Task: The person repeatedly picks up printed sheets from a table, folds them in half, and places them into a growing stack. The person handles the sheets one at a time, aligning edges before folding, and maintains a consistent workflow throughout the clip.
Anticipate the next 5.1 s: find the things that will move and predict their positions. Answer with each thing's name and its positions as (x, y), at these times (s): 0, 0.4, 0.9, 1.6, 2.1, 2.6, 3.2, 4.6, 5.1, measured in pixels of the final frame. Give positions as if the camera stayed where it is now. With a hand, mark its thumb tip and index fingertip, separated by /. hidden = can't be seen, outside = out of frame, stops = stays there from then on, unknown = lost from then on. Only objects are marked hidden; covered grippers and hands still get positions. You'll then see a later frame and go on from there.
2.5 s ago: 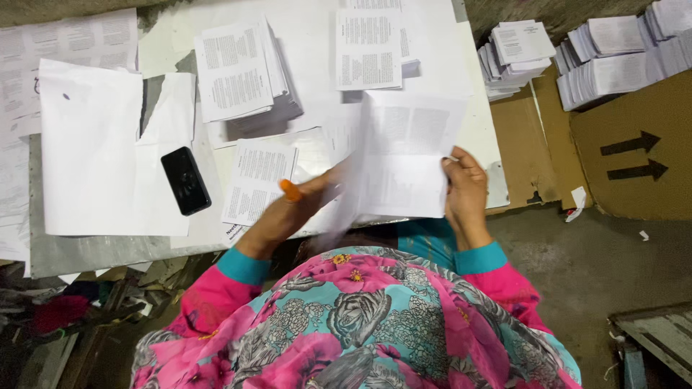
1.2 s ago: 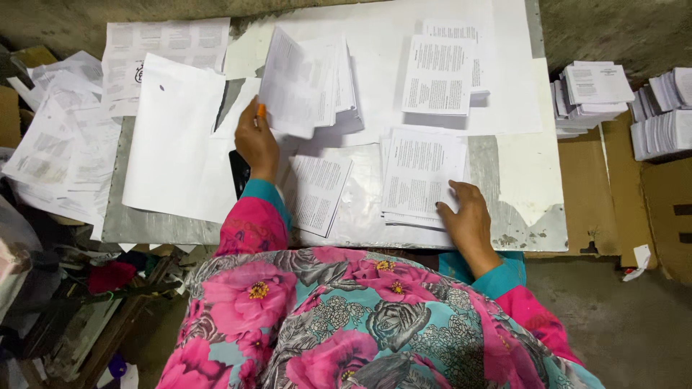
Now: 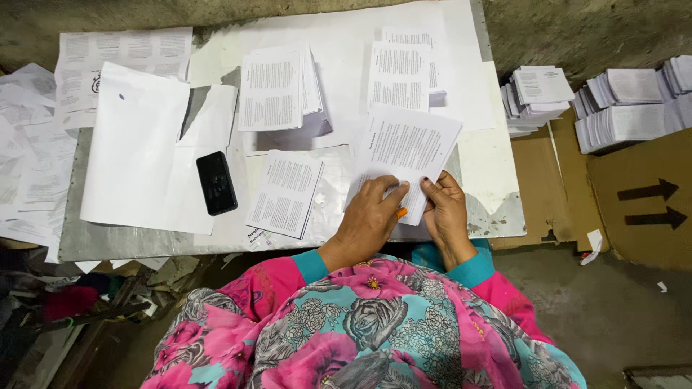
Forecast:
folded printed sheet: (405, 160) (403, 159) (392, 168) (398, 164) (388, 178) (391, 177) (391, 177) hidden hidden
folded printed sheet: (271, 90) (271, 90) (271, 90) (271, 90) (271, 90) (271, 91) (273, 93) (387, 147) (391, 153)
left hand: (403, 210)/(407, 187) (412, 212)/(401, 172) (367, 181)/(368, 168) (334, 174)/(338, 165) (372, 194)/(374, 178) (249, 122)/(237, 123) (247, 129)/(240, 127) (327, 170)/(320, 166) (375, 191)/(360, 163)
right hand: (423, 178)/(427, 170) (419, 183)/(415, 178) (428, 181)/(430, 180) (476, 173)/(479, 166) (438, 179)/(429, 171) (408, 202)/(418, 179) (404, 200)/(410, 176) (418, 175)/(417, 161) (411, 181)/(412, 174)

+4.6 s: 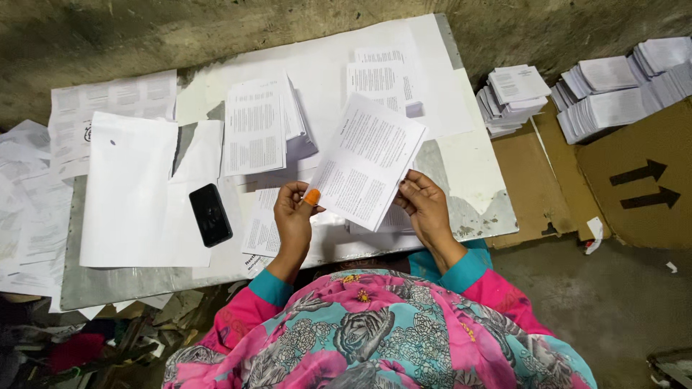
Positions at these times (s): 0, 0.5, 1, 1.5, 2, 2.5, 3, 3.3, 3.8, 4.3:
folded printed sheet: (368, 162) (374, 167) (371, 176) (380, 178) (401, 185) (374, 194) (379, 191) (379, 191) hidden hidden
folded printed sheet: (254, 132) (254, 132) (254, 132) (254, 132) (254, 132) (254, 132) (254, 134) (250, 132) (373, 174) (383, 172)
left hand: (314, 191)/(307, 188) (360, 206)/(343, 180) (323, 189)/(321, 173) (314, 188)/(316, 180) (318, 215)/(361, 193) (324, 185)/(308, 174) (238, 173)/(233, 167) (237, 172)/(230, 167) (329, 204)/(322, 196) (334, 203)/(325, 193)
right hand: (403, 185)/(400, 172) (397, 191)/(397, 185) (428, 184)/(432, 179) (459, 175)/(463, 168) (439, 184)/(445, 176) (390, 200)/(407, 168) (398, 209)/(407, 182) (387, 202)/(390, 180) (400, 182)/(400, 171) (408, 186)/(409, 181)

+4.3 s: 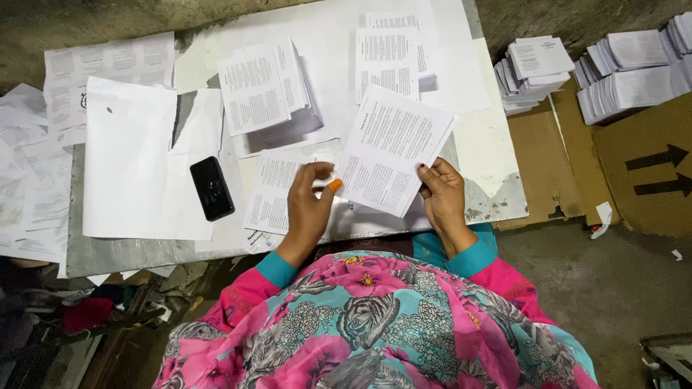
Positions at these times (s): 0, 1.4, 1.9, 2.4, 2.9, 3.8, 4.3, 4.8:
folded printed sheet: (394, 150) (388, 159) (405, 162) (433, 165) (482, 155) (478, 152) (481, 151) (483, 149)
left hand: (340, 182)/(331, 171) (319, 173)/(320, 163) (336, 172)/(336, 162) (370, 173)/(370, 165) (457, 191)/(465, 174) (438, 205)/(451, 182) (438, 204)/(455, 191) (447, 200)/(456, 186)
right hand: (419, 165)/(420, 160) (472, 166)/(474, 155) (487, 163)/(490, 150) (491, 171)/(498, 157) (493, 162)/(500, 152) (506, 179)/(503, 177) (491, 193)/(498, 192) (494, 192)/(501, 190)

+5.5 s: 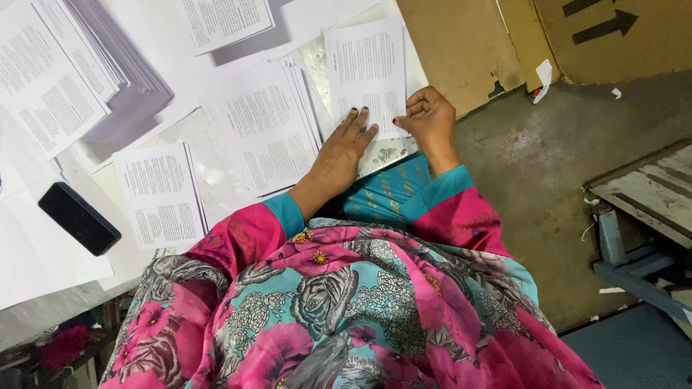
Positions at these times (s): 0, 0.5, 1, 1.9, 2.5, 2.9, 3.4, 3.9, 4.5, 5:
left hand: (360, 153)/(375, 128) (359, 151)/(378, 129) (385, 171)/(391, 134) (377, 181)/(382, 148) (375, 183)/(382, 144) (378, 181)/(384, 146) (385, 164)/(392, 137) (382, 164)/(391, 140) (382, 182)/(389, 134) (385, 182)/(392, 136)
right hand: (397, 119)/(410, 104) (396, 119)/(409, 105) (397, 120)/(410, 106) (338, 132)/(348, 126) (336, 115)/(349, 111) (332, 85)/(347, 77) (329, 52)/(345, 42) (324, 22)/(342, 22) (405, 120)/(424, 103) (396, 114)/(415, 102)

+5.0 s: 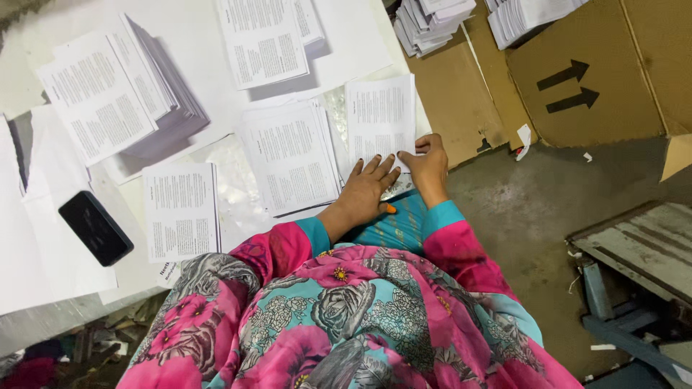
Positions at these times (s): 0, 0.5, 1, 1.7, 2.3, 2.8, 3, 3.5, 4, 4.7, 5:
folded printed sheet: (382, 123) (378, 120) (394, 103) (372, 126) (367, 126) (370, 127) (369, 126) (370, 127) (365, 129) (328, 129) (291, 151)
left hand: (391, 211)/(398, 170) (400, 153)/(401, 143) (367, 125)/(362, 128) (347, 143)/(355, 128) (343, 146)/(355, 128) (341, 148)/(354, 128) (343, 147)/(354, 128) (343, 147)/(354, 128) (346, 142)/(353, 123) (260, 173)/(245, 160) (270, 171)/(263, 173)
right hand: (402, 153)/(419, 144) (402, 163)/(403, 154) (367, 175)/(369, 165) (380, 170)/(386, 148) (390, 137)/(392, 116) (397, 106)/(388, 90) (402, 122)/(389, 115) (414, 170)/(401, 170) (408, 187)/(399, 174) (357, 175)/(368, 156) (325, 202)/(344, 164)

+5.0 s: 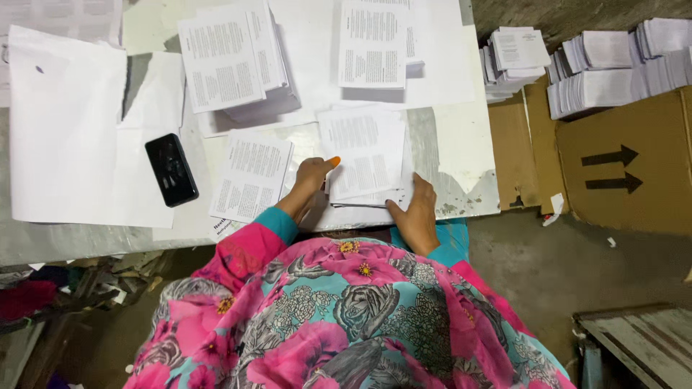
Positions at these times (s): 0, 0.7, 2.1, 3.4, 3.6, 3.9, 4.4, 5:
folded printed sheet: (365, 151) (370, 163) (360, 143) (378, 46) outside (384, 11) stops
folded printed sheet: (221, 61) (221, 61) (221, 61) (221, 61) (221, 61) (221, 61) (221, 61) (197, 54)
thin stack of folded printed sheets: (364, 157) (368, 169) (360, 149) (378, 53) outside (384, 15) stops
thick stack of folded printed sheets: (374, 43) (374, 43) (374, 43) (379, 24) (388, 5) (383, 22) (384, 28) (384, 28)
left hand: (336, 165)/(325, 166) (352, 178)/(339, 157) (353, 151)/(333, 140) (358, 70)/(344, 72) (367, 33)/(354, 32) (370, 35)/(348, 36) (296, 54)/(281, 41) (181, 86)/(166, 83)
right hand: (390, 204)/(415, 175) (382, 198)/(394, 172) (363, 164)/(377, 147) (396, 65)/(413, 68) (409, 24)/(430, 13) (400, 35)/(420, 28) (418, 68)/(437, 57) (411, 161)/(415, 145)

